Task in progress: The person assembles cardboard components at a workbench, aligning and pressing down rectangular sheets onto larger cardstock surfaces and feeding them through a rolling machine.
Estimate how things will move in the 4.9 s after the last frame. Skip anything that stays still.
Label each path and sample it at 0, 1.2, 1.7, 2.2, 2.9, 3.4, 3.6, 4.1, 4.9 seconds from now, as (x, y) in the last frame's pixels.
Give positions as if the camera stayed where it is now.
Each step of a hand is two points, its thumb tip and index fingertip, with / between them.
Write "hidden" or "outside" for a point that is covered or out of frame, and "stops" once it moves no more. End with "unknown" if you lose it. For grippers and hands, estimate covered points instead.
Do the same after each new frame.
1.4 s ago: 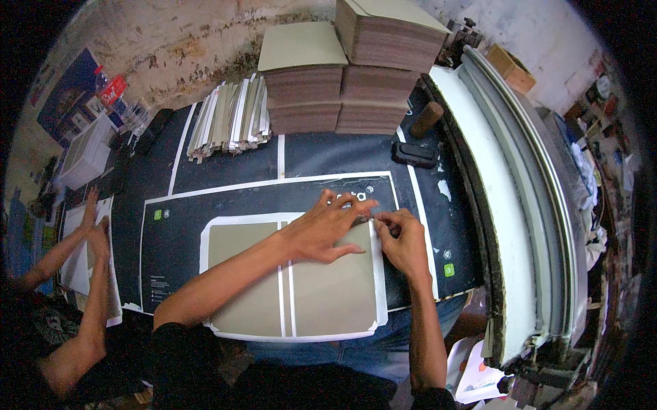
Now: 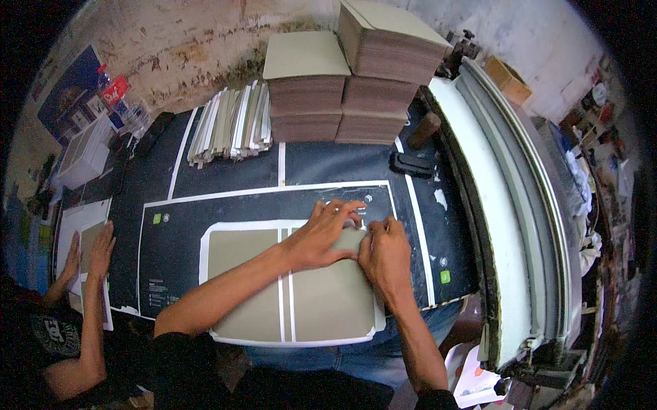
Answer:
white cover sheet with grey boards: (286, 286) (286, 287) (285, 287) (291, 283) (302, 284) (303, 283) (300, 285) stops
left hand: (353, 256)/(363, 207) (352, 263)/(360, 232) (246, 262)/(234, 239) (234, 248)/(215, 228) (241, 250)/(225, 230) (232, 237)/(222, 218) (229, 240)/(220, 220) (226, 240)/(214, 213) (226, 240)/(206, 204)
right hand: (371, 238)/(373, 232) (375, 254)/(401, 206) (342, 264)/(375, 208) (288, 288)/(284, 252) (242, 232)/(228, 220) (239, 225)/(237, 220) (239, 225)/(231, 219) (236, 233)/(226, 226) (249, 244)/(235, 235)

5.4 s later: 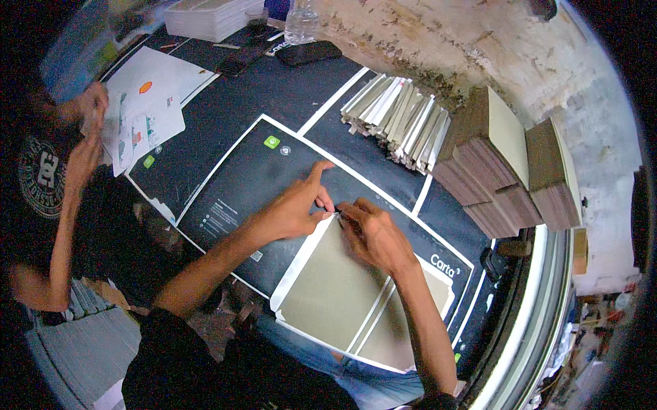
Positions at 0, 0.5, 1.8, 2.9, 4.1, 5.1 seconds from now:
white cover sheet with grey boards: (375, 307) (375, 309) (373, 307) (364, 301) (365, 296) (245, 168)
left hand: (327, 215)/(332, 165) (326, 212)/(328, 165) (322, 221)/(319, 161) (321, 251)/(347, 213) (388, 298)/(393, 257) (337, 195)/(339, 188)
right hand: (347, 224)/(342, 208) (347, 229)/(343, 213) (347, 234)/(340, 218) (344, 261)/(350, 242) (436, 294)/(447, 277) (459, 301)/(464, 300)

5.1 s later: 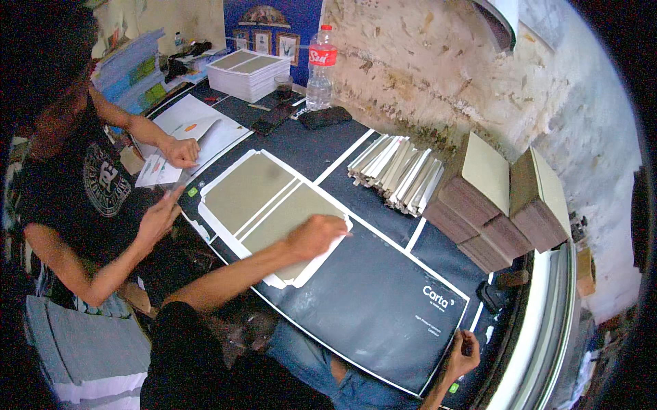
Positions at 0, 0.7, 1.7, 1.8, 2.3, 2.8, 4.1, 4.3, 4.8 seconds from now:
white cover sheet with grey boards: (269, 211) (282, 210) stops
left hand: (340, 233)/(343, 229) (322, 137)/(290, 114) (330, 123)/(308, 103) (331, 118)/(305, 103) (325, 131)/(305, 104) (323, 130)/(307, 103) (328, 121)/(299, 98) (329, 118)/(298, 99) (330, 128)/(297, 97)

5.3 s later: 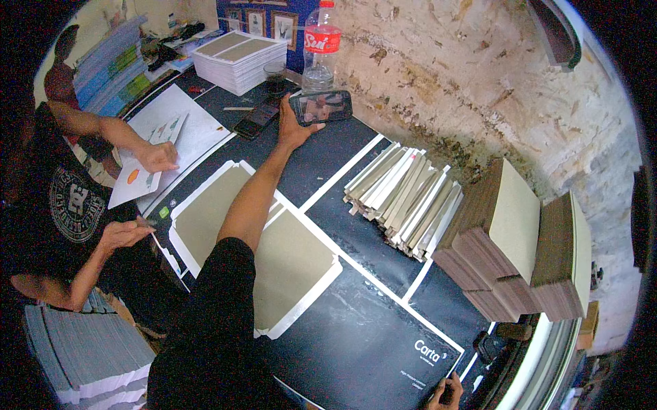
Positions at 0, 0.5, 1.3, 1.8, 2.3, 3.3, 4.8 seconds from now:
left hand: (323, 127)/(291, 92) (322, 121)/(292, 96) (324, 124)/(292, 95) (326, 114)/(291, 96) (318, 123)/(291, 93) (320, 123)/(284, 86) (349, 151)/(339, 124)

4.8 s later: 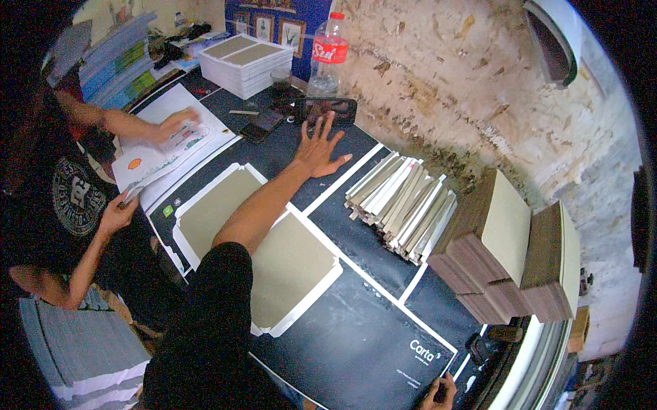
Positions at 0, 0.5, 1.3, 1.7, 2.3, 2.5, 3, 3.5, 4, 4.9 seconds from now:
left hand: (350, 158)/(341, 132) (352, 160)/(344, 136) (353, 161)/(344, 132) (353, 162)/(344, 131) (355, 155)/(347, 123) (358, 151)/(344, 117) (362, 148)/(344, 114) (363, 151)/(356, 121) (360, 158)/(353, 135) (359, 188)/(351, 177)
right hand: (439, 380)/(442, 379) (439, 381)/(443, 379) (439, 381)/(444, 378) (438, 382)/(444, 379) (438, 380)/(442, 378) (439, 380)/(443, 379) (438, 382)/(442, 380) (437, 382)/(442, 380) (436, 379)/(448, 373) (423, 371)/(446, 362)

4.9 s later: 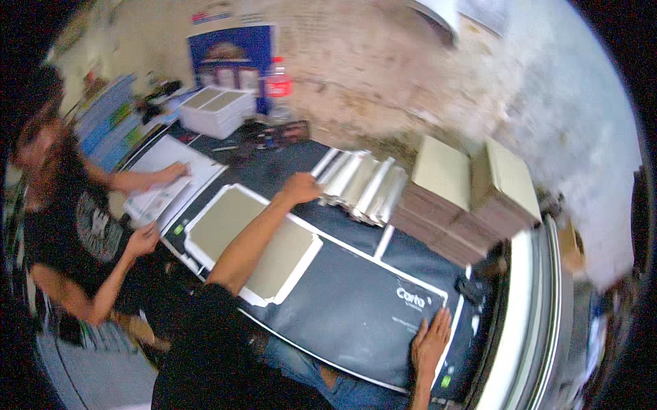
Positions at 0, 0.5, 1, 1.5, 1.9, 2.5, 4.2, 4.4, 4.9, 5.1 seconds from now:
left hand: (317, 188)/(310, 183) (412, 275)/(408, 271) (431, 302)/(438, 293) (414, 275)/(413, 271) (418, 290)/(418, 283) (421, 276)/(420, 273) (415, 275)/(407, 261) (414, 275)/(413, 267) (416, 269)/(419, 271) (412, 262)/(405, 276)
right hand: (423, 323)/(441, 309) (395, 395)/(404, 380) (427, 323)/(443, 307) (437, 266)/(430, 258) (436, 267)/(425, 263) (438, 270)/(435, 263) (419, 275)/(421, 272) (422, 275)/(420, 274) (435, 272)/(430, 276) (439, 271)/(432, 286)

